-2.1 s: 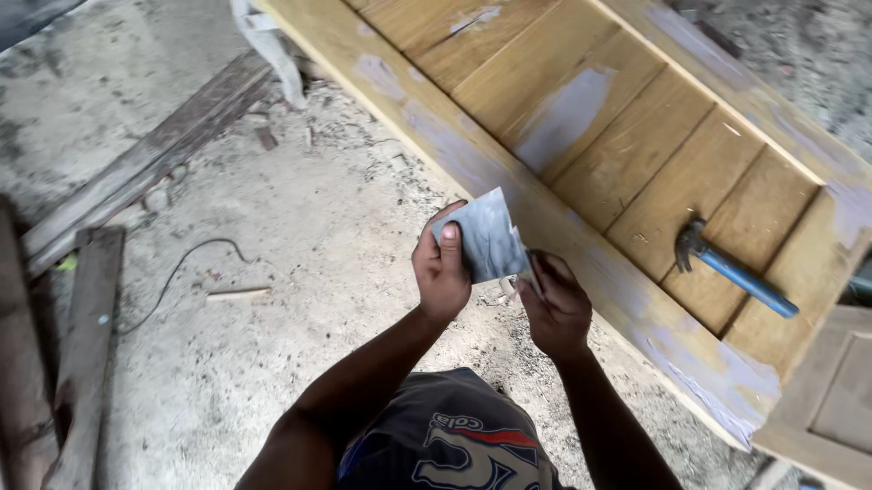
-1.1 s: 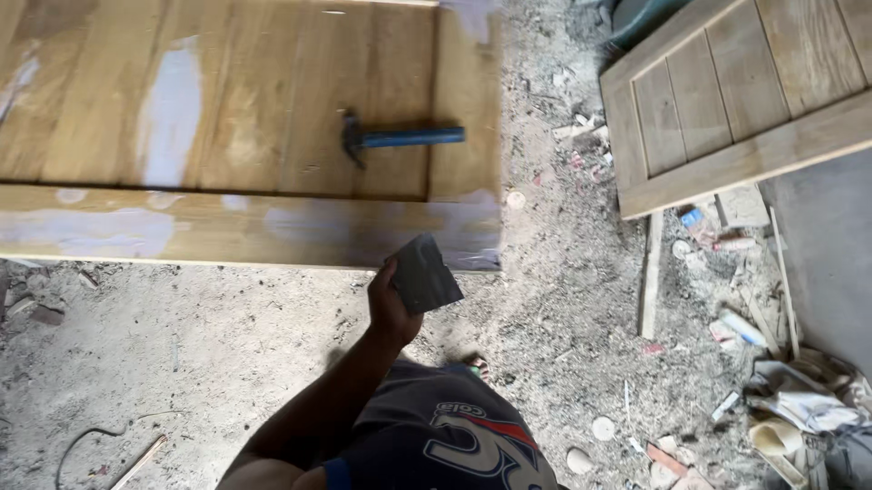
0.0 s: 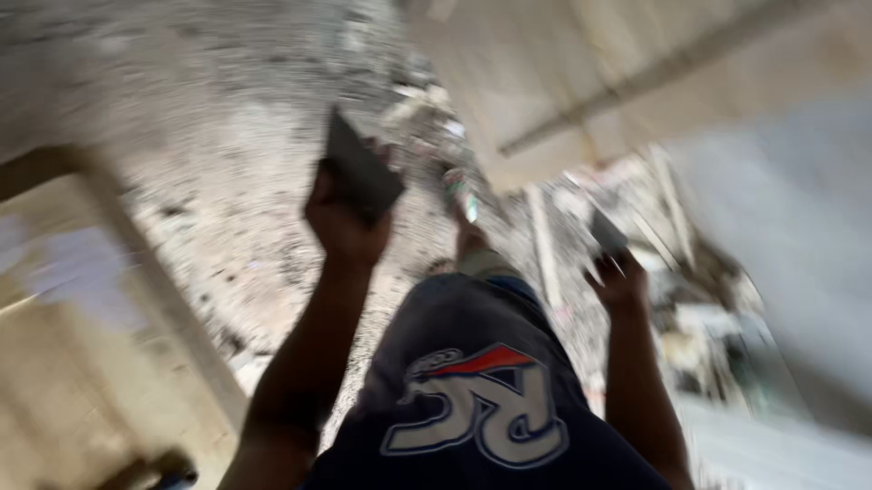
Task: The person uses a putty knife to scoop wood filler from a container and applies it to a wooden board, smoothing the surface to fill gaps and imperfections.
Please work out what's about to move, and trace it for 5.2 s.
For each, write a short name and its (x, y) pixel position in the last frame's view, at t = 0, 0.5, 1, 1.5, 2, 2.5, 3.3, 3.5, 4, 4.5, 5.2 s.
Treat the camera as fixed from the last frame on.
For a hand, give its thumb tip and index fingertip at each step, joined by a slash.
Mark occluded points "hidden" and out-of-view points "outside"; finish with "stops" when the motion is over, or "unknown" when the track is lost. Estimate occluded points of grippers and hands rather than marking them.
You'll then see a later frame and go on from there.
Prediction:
larger square metal putty scraper: (360, 166) outside outside outside outside outside outside outside outside outside outside
smaller square metal putty scraper: (608, 231) (478, 89) outside outside outside outside outside outside outside outside outside
left hand: (314, 163)/(346, 135) outside outside outside outside outside outside outside outside outside outside
right hand: (625, 250)/(614, 249) (472, 75)/(478, 86) outside outside outside outside outside outside outside outside outside

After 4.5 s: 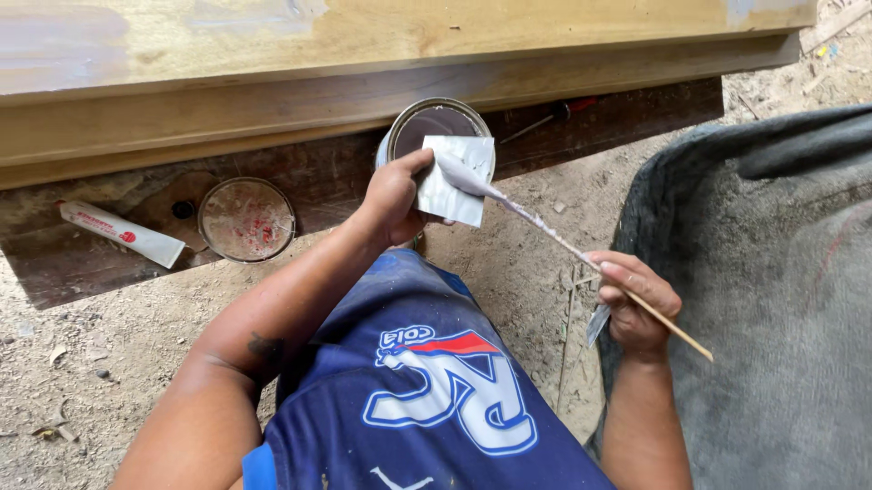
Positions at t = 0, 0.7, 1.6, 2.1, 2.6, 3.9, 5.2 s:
larger square metal putty scraper: (454, 180) (440, 198) (349, 152) (214, 251) (120, 379) (39, 345) (393, 327)
smaller square metal putty scraper: (599, 321) (640, 354) (498, 292) (518, 286) (348, 272) (293, 234) (432, 391)
flat wooden stirring stick: (572, 250) (589, 243) (502, 217) (527, 194) stops
left hand: (428, 147)/(457, 159) (431, 163)/(455, 157) (356, 134)/(383, 123) (269, 182)/(300, 161) (62, 416)/(88, 365) outside/(16, 318) (372, 350)/(385, 335)
right hand: (604, 290)/(604, 265) (622, 308)/(624, 291) (506, 222)/(501, 208) (543, 258)/(518, 263) (352, 263)/(344, 249) (291, 231)/(286, 219) (437, 396)/(437, 388)

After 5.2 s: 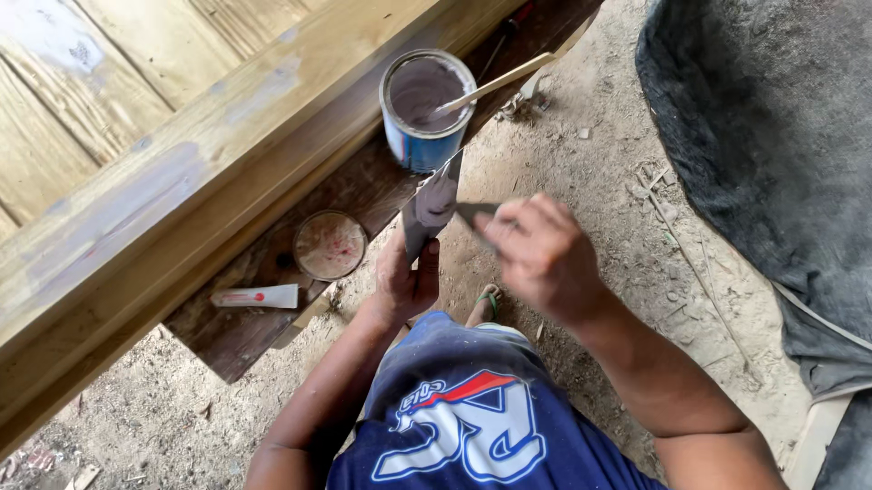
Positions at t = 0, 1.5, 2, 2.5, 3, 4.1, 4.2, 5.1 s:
larger square metal putty scraper: (432, 206) outside outside outside outside outside outside outside
smaller square metal putty scraper: (480, 220) outside outside outside outside outside outside outside
left hand: (431, 239)/(426, 209) outside outside outside outside outside outside outside
right hand: (487, 226)/(479, 212) outside outside outside outside outside outside outside

